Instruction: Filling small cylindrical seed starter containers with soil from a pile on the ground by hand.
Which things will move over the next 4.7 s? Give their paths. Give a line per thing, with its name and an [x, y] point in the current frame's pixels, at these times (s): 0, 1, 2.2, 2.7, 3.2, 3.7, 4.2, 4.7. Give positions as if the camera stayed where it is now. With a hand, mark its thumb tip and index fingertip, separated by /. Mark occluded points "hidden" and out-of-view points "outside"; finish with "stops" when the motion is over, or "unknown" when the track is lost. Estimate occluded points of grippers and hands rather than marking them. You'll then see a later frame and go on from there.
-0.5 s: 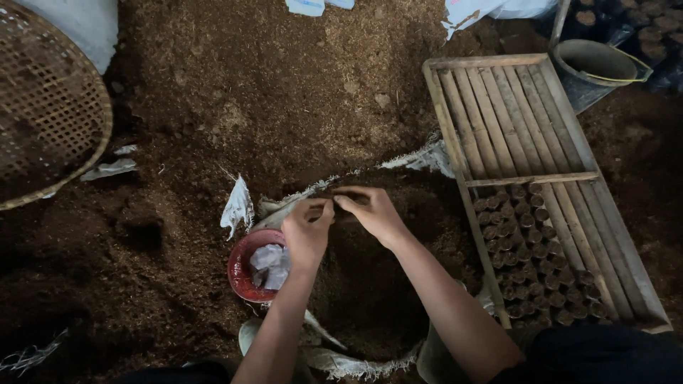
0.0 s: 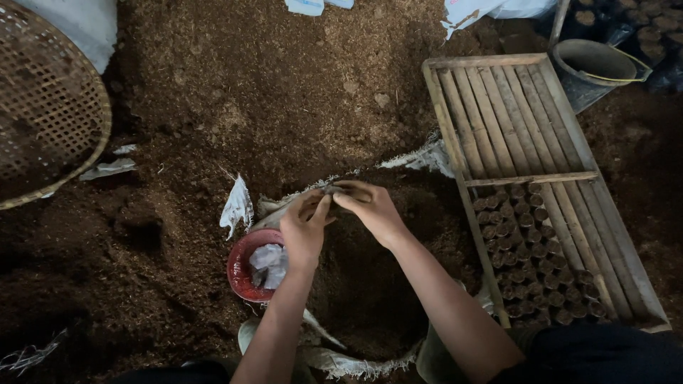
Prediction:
small plastic seedling bag of soil: [328, 197] [324, 194] [322, 196] [337, 197] [327, 205] [325, 208] stops
left hand: [326, 197]/[322, 191] [327, 192]/[316, 185] [324, 192]/[318, 183] [349, 211]/[329, 180] [341, 212]/[329, 187] [334, 211]/[321, 193] stops
right hand: [330, 194]/[333, 185] [334, 193]/[332, 185] [328, 198]/[328, 186] [341, 188]/[346, 184] [335, 208]/[334, 199] stops

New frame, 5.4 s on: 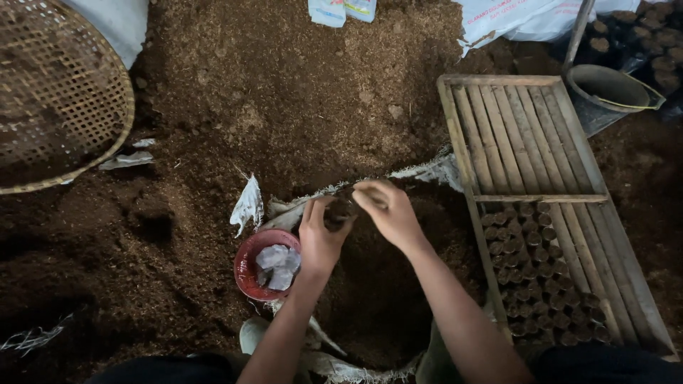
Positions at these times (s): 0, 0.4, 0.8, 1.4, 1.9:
left hand: [350, 218]/[334, 201] [352, 213]/[342, 203] [344, 208]/[341, 205] [339, 208]/[339, 203] [336, 209]/[337, 203]
right hand: [350, 195]/[353, 188] [352, 203]/[353, 191] [350, 202]/[352, 192] [348, 210]/[351, 195] [348, 213]/[351, 193]

